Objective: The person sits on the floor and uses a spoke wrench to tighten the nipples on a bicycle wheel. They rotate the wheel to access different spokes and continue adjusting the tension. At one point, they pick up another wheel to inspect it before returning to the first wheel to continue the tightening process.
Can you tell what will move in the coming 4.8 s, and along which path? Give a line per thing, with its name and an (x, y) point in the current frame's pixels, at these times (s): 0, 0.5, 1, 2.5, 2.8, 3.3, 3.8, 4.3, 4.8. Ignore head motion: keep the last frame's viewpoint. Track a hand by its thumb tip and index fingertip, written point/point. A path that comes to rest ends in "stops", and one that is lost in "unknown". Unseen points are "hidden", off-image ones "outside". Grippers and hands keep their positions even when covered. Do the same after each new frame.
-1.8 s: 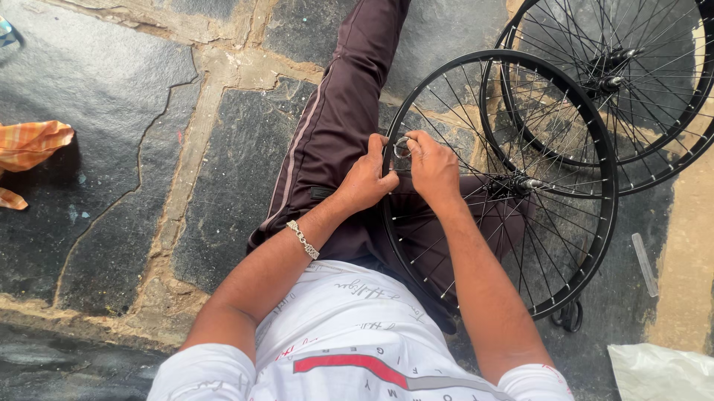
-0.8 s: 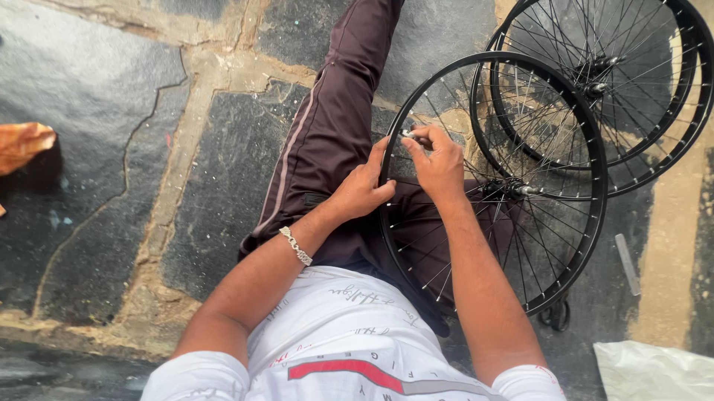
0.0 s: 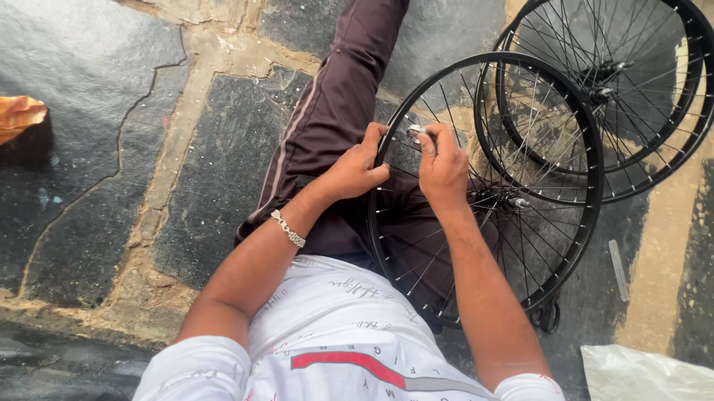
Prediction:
round metal spoke wrench: (417, 133) (404, 146) (404, 141) (411, 145) (401, 150) (402, 149) (404, 150) (416, 130) (409, 134)
right hand: (423, 132)/(425, 129) (409, 137)/(407, 142) (396, 150)/(404, 136) (409, 148)/(413, 142) (406, 144)/(405, 143) (407, 138)/(397, 146) (395, 156)/(398, 144) (408, 136)/(421, 130) (409, 138)/(416, 133)

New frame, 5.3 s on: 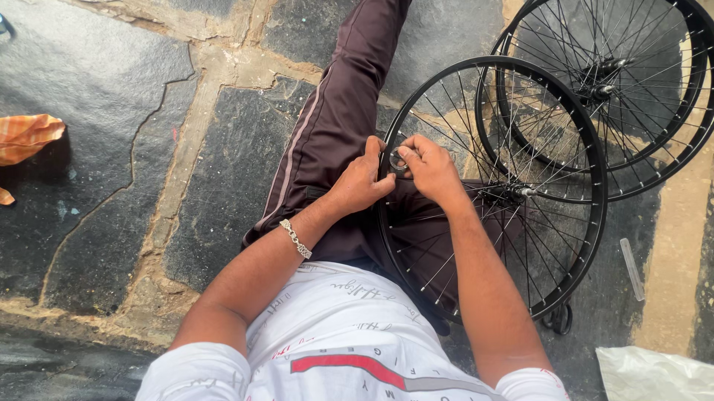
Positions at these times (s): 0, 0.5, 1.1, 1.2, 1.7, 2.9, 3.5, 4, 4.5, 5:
black spoked bicycle wheel: (495, 190) (495, 190) (498, 193) (496, 193) (495, 190) (495, 192) (488, 187) (503, 206) stops
round metal spoke wrench: (399, 158) (399, 158) (405, 154) (408, 144) (413, 148) (401, 149) (392, 147) (405, 162) (403, 164) (420, 152)
left hand: (393, 177)/(381, 152) (393, 177)/(381, 151) (397, 183)/(386, 148) (396, 189)/(387, 139) (393, 182)/(382, 154) (390, 181)/(380, 153) (395, 183)/(383, 154) (394, 187)/(383, 158) (397, 191)/(386, 163) (400, 193)/(397, 148)
right hand: (402, 149)/(402, 153) (403, 150)/(403, 150) (400, 161)/(411, 151) (405, 153)/(416, 142) (419, 147)/(419, 142) (405, 148)/(405, 143) (401, 148)/(397, 142) (410, 164)/(410, 157) (402, 168)/(409, 163) (418, 154)/(422, 149)

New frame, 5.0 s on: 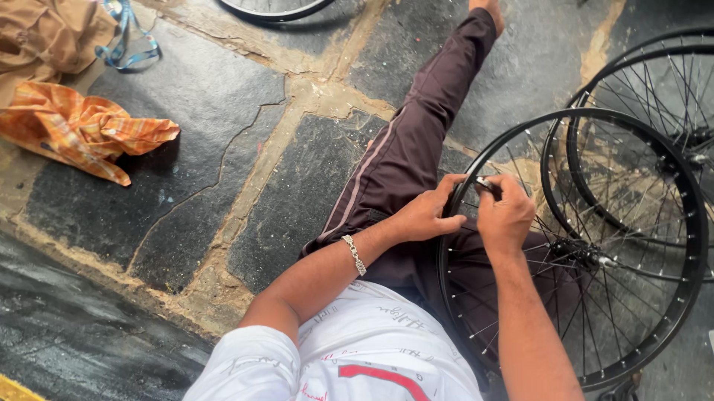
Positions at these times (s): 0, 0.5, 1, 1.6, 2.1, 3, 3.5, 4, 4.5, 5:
black spoked bicycle wheel: (575, 250) (569, 242) (566, 239) (566, 238) (559, 238) (556, 245) (552, 239) (558, 242) (557, 241) (552, 248)
round metal spoke wrench: (486, 185) (492, 171) (461, 196) (461, 197) (460, 194) (470, 183) (463, 188) (450, 194) stops
left hand: (461, 223)/(463, 178) (453, 212)/(454, 170) (451, 211)/(452, 169) (448, 212)/(449, 170) (453, 213)/(457, 172) (447, 204)/(441, 181) (445, 199)/(439, 178) (447, 202)/(433, 183) (449, 207)/(435, 183) (447, 209)/(439, 182)
right hand: (483, 186)/(488, 183) (490, 174)/(496, 172) (469, 186)/(467, 186) (462, 196)/(464, 191) (454, 203)/(457, 190) (475, 171)/(473, 174) (462, 191)/(466, 183) (457, 189)/(453, 188) (457, 188)/(450, 191) (450, 198)/(450, 188)

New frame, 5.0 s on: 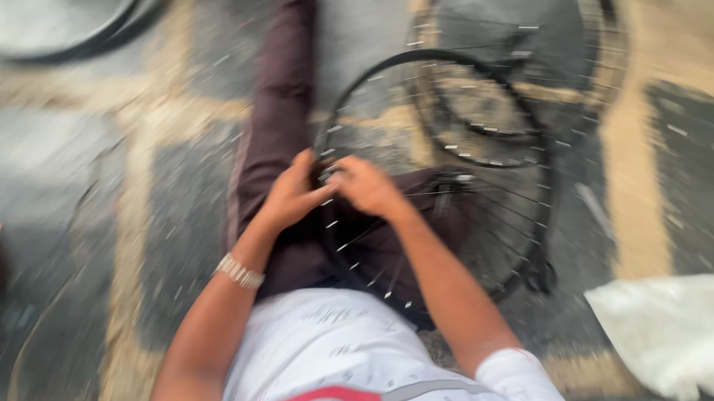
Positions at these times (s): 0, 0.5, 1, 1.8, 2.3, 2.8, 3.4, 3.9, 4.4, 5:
black spoked bicycle wheel: (437, 184) (436, 179) (435, 185) (451, 171) (451, 171) (446, 173) (446, 173) (446, 177) (442, 173) (439, 175)
round metal spoke wrench: (329, 175) (338, 172) (335, 172) (339, 182) (337, 184) (334, 186) (334, 187) (335, 183) (338, 159) (332, 154)
left hand: (333, 190)/(316, 166) (340, 193)/(316, 165) (340, 194)/(322, 163) (347, 197)/(324, 155) (345, 201)/(321, 152) (343, 200)/(317, 152) (341, 205)/(317, 154) (340, 202)/(317, 155) (336, 203)/(317, 162) (332, 200)/(313, 159)
right hand: (332, 177)/(330, 166) (336, 180)/(341, 164) (341, 162)/(341, 161) (340, 177)/(340, 172) (339, 176)/(339, 176) (337, 175)/(339, 179) (336, 176)/(337, 179) (337, 190)/(339, 176) (332, 165)/(342, 155) (331, 157)/(342, 153)

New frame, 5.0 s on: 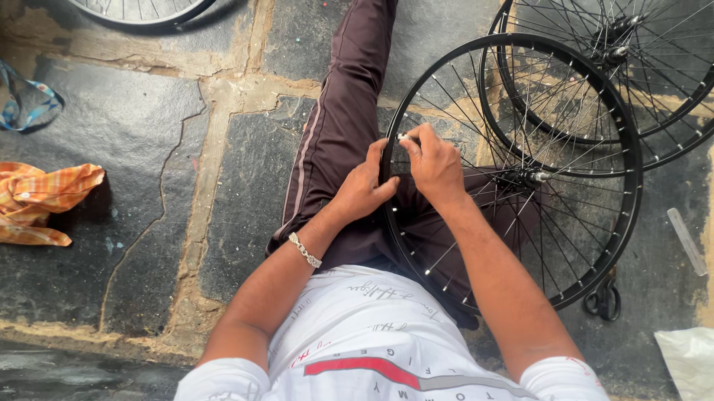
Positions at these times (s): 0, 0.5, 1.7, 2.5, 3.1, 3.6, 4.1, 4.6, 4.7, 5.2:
round metal spoke wrench: (404, 138) (401, 152) (411, 153) (412, 133) (405, 143) (404, 153) (402, 152) (406, 147) (412, 148) (409, 141)
right hand: (403, 140)/(414, 138) (403, 156)/(408, 147) (413, 154)/(417, 148) (411, 135)/(419, 130) (406, 149)/(412, 141) (407, 143)/(409, 148) (403, 143)/(404, 144) (405, 157)/(411, 142) (407, 153)/(415, 144) (404, 145)/(412, 137)

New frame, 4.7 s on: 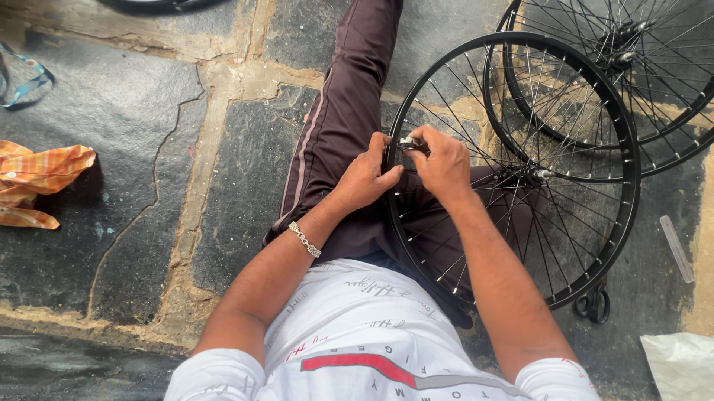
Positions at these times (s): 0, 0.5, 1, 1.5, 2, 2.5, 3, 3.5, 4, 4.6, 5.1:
round metal spoke wrench: (413, 144) (411, 137) (410, 130) (415, 143) (400, 158) (399, 160) (396, 161) (397, 162) (395, 165) (399, 162) (414, 134)
left hand: (399, 171)/(386, 145) (397, 184)/(388, 130) (396, 178)/(391, 120) (395, 178)/(389, 123) (396, 177)/(389, 124) (394, 178)/(385, 128) (398, 180)/(386, 126) (396, 184)/(387, 130) (399, 185)/(385, 131) (405, 182)/(393, 125) (397, 183)/(389, 146)
right hand: (407, 149)/(415, 139) (406, 140)/(413, 133) (408, 135)/(419, 128) (414, 149)/(423, 145) (405, 153)/(406, 149) (406, 151)/(403, 155) (401, 150)/(397, 162) (401, 153)/(395, 163) (399, 154)/(393, 169) (396, 172)/(402, 156) (407, 143)/(408, 133)

